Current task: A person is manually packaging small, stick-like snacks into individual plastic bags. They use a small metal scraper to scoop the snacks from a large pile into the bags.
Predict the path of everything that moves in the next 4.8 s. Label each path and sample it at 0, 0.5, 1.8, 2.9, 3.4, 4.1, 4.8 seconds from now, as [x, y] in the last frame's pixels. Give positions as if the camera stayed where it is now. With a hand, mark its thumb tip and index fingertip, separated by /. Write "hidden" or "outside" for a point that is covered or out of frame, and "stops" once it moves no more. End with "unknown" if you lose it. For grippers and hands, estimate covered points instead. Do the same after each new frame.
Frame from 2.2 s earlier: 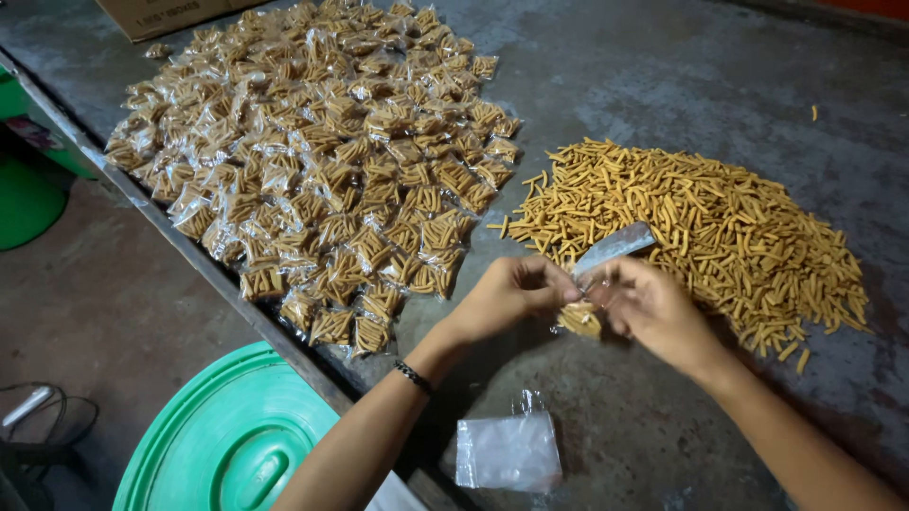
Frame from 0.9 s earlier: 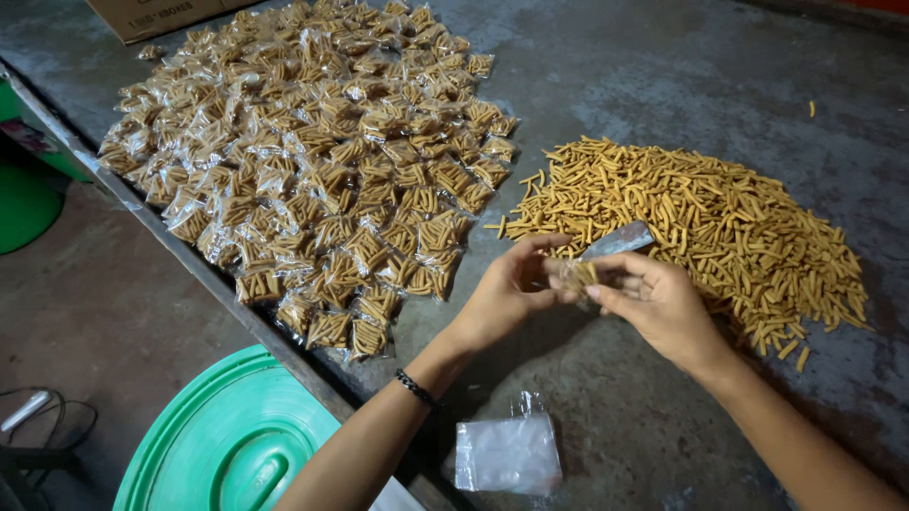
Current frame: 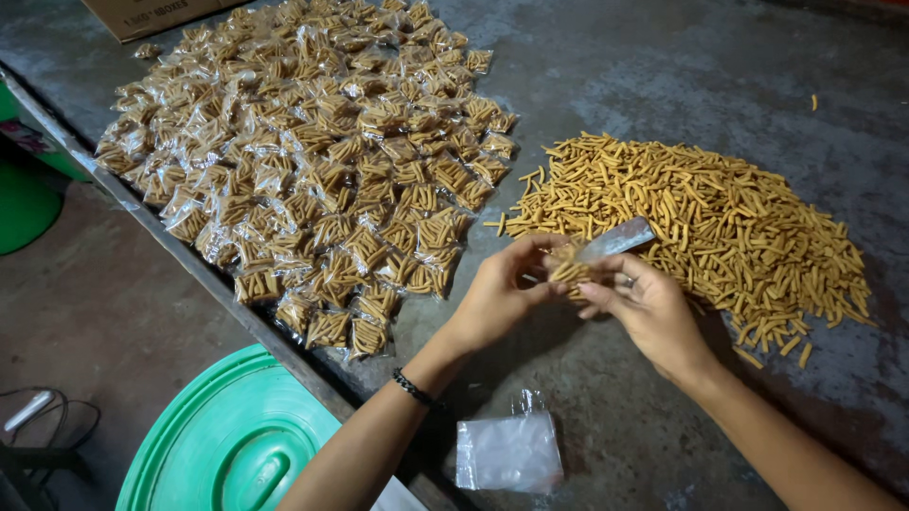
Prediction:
small metal scraper: [616, 241] [616, 241] [616, 241] [605, 240] [612, 266] [598, 265] [599, 266]
small clear plastic snack bag: [571, 274] [571, 283] [579, 295] [533, 243] [542, 256] [552, 262] [551, 260]
left hand: [574, 291]/[570, 241] [572, 285]/[573, 280] [588, 322]/[594, 297] [542, 259]/[545, 235] [562, 279]/[567, 251] [562, 289]/[571, 261] [556, 273]/[567, 257]
right hand: [580, 287]/[582, 269] [595, 274]/[592, 268] [597, 269]/[579, 276] [574, 272]/[566, 259] [593, 229]/[592, 222] [601, 262]/[602, 258] [608, 257]/[605, 238]

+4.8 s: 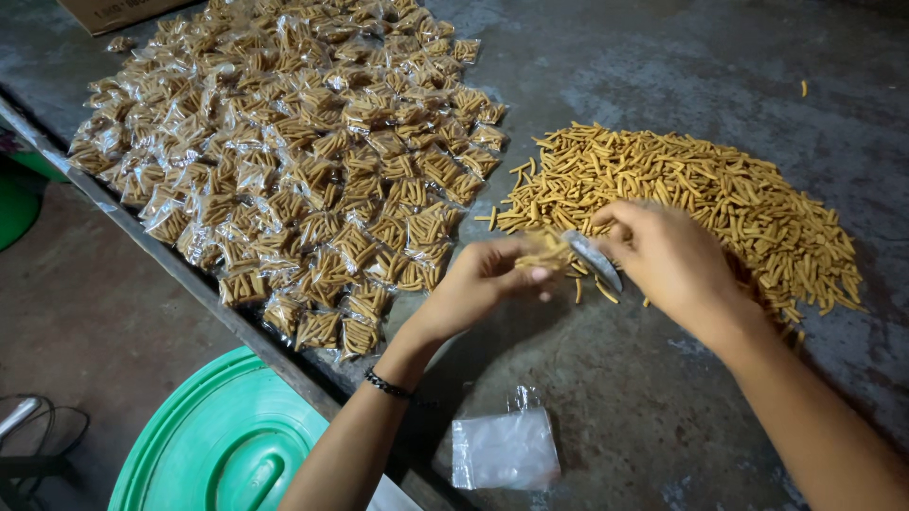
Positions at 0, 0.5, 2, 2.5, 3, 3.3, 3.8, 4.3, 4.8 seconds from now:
small metal scraper: [594, 261] [630, 264] stops
small clear plastic snack bag: [545, 255] [550, 285] [526, 252] [543, 279] [546, 275] [545, 269] [555, 288] stops
left hand: [551, 269]/[561, 252] [558, 295]/[573, 284] [527, 271]/[531, 248] [547, 305]/[556, 276] [549, 302]/[559, 270] [551, 295]/[557, 267] [558, 310]/[571, 273] [557, 316]/[570, 289] [557, 316]/[572, 287]
right hand: [603, 251]/[600, 232] [574, 283]/[571, 279] [585, 270]/[591, 270] [590, 237]/[582, 223] [596, 291]/[583, 272] [580, 305]/[594, 300] [604, 301]/[601, 301] [578, 281]/[569, 267] [577, 269]/[563, 254]

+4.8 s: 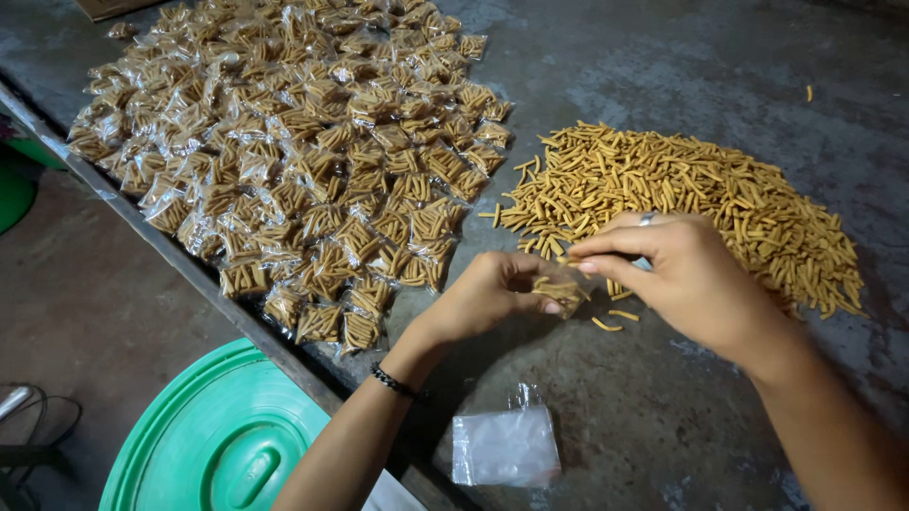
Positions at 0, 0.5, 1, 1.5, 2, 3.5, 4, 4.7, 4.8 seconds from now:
small metal scraper: [638, 263] [638, 263] [638, 263] [638, 263] [638, 263] [638, 263] [626, 255] [645, 283] [643, 299]
small clear plastic snack bag: [560, 290] [562, 287] [563, 285] [559, 269] [562, 274] [317, 101] hidden hidden hidden
small clear plastic snack bag: hidden hidden hidden hidden hidden hidden hidden [498, 323] [525, 282]
left hand: [561, 314]/[576, 285] [557, 312]/[576, 283] [562, 305]/[576, 281] [564, 291]/[568, 269] [567, 282]/[571, 265] [286, 59]/[300, 83] [318, 210]/[353, 180] [479, 328]/[490, 305] [499, 276]/[499, 276]
right hand: [583, 266]/[569, 251] [581, 261]/[570, 256] [569, 255]/[566, 231] [570, 258]/[566, 261] [576, 260]/[577, 261] [518, 286]/[520, 288] [622, 278]/[642, 255] [657, 243]/[622, 247] [646, 254]/[622, 242]

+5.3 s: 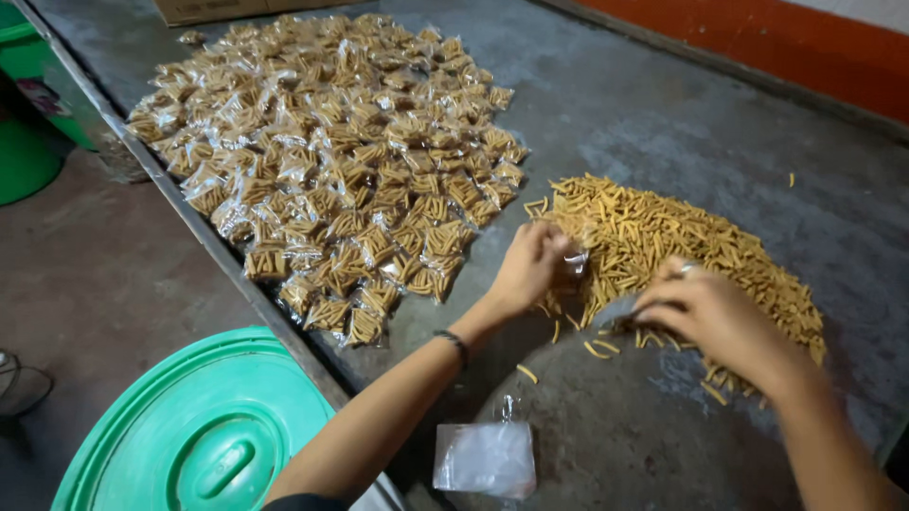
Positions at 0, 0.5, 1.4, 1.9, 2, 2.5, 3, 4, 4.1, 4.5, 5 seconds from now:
small metal scraper: [616, 312] [540, 335] [523, 400] [547, 360] [555, 357] [559, 320] [562, 281] [584, 266] [583, 267] [567, 267] [620, 406]
small clear plastic snack bag: [572, 265] [563, 269] [570, 256] [551, 235] [550, 236] [553, 242] [547, 239] [541, 278] [541, 280] [554, 303] [554, 263]
left hand: [564, 235]/[560, 253] [557, 257]/[547, 262] [557, 252]/[540, 261] [539, 230]/[527, 244] [538, 231]/[526, 244] [541, 235]/[527, 249] [533, 239]/[536, 231] [539, 269]/[541, 274] [544, 275]/[544, 278] [556, 301]/[565, 295] [554, 283]/[557, 277]
right hand: [638, 319]/[632, 317] [541, 323]/[569, 334] [544, 422]/[531, 387] [577, 383]/[574, 353] [560, 394]/[558, 349] [553, 342]/[562, 345] [597, 299]/[594, 299] [618, 281]/[615, 275] [613, 283]/[609, 278] [606, 284]/[588, 280] [659, 399]/[671, 414]

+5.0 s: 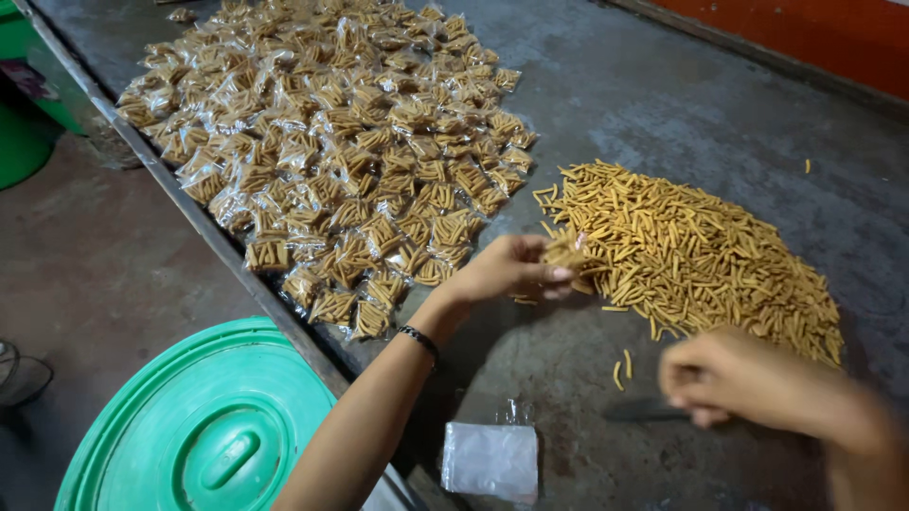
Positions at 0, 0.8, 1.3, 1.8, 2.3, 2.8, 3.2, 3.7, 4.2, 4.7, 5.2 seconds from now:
small metal scraper: [646, 410] [640, 265] [621, 276] [615, 285] stops
small clear plastic snack bag: [568, 257] [576, 302] [575, 320] [585, 320] [587, 320] [585, 327] [590, 332] [597, 331] [599, 322] [616, 316] [608, 313]
left hand: [569, 278]/[571, 272] [573, 318]/[589, 296] [573, 330]/[582, 317] [586, 335]/[593, 319] [592, 338]/[595, 331] [596, 335]/[593, 338] [598, 348]/[608, 343] [603, 345]/[602, 339] [601, 344]/[607, 347] [610, 344]/[617, 343] [616, 332]/[620, 337]
right hand: [676, 397]/[689, 412] [685, 273]/[679, 268] [660, 286]/[649, 270] [603, 306]/[592, 293] [606, 325]/[589, 296] [598, 330]/[589, 309] [607, 334]/[594, 312] [609, 317]/[603, 310] [629, 308]/[619, 295] [650, 294]/[641, 280] [638, 299]/[635, 297]

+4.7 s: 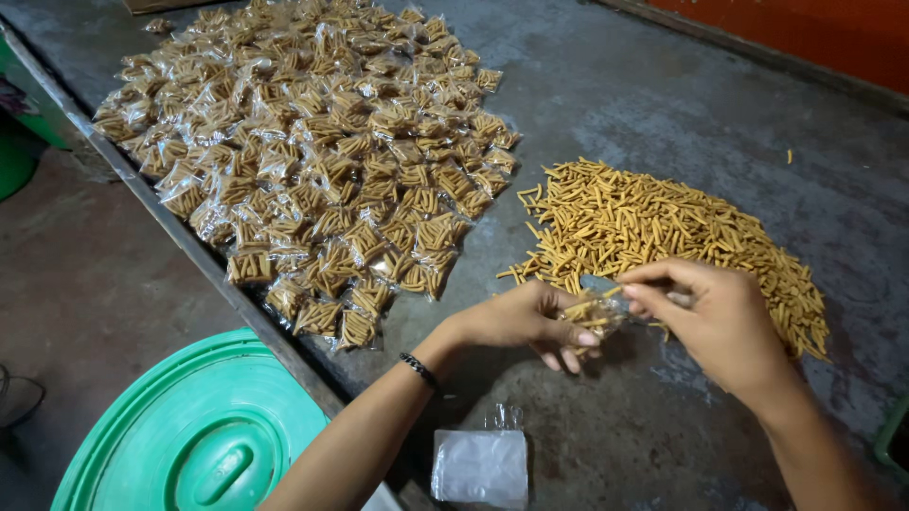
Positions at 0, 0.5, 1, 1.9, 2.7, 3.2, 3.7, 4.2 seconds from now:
small clear plastic snack bag: [598, 317] [590, 314] [589, 324] [599, 317] [604, 321] [608, 314] [594, 300] [597, 260]
left hand: [593, 345]/[601, 343] [598, 333]/[603, 338] [599, 346]/[609, 338] [600, 333]/[602, 333] [600, 342]/[606, 329] [603, 334]/[616, 299] [587, 284]/[587, 278] [589, 270]/[580, 268]
right hand: [631, 294]/[621, 279] [618, 299]/[616, 297] [600, 307]/[592, 307] [606, 299]/[610, 311] [602, 289]/[599, 286] [603, 300]/[601, 306] [603, 284]/[605, 265] [598, 274]/[615, 284]

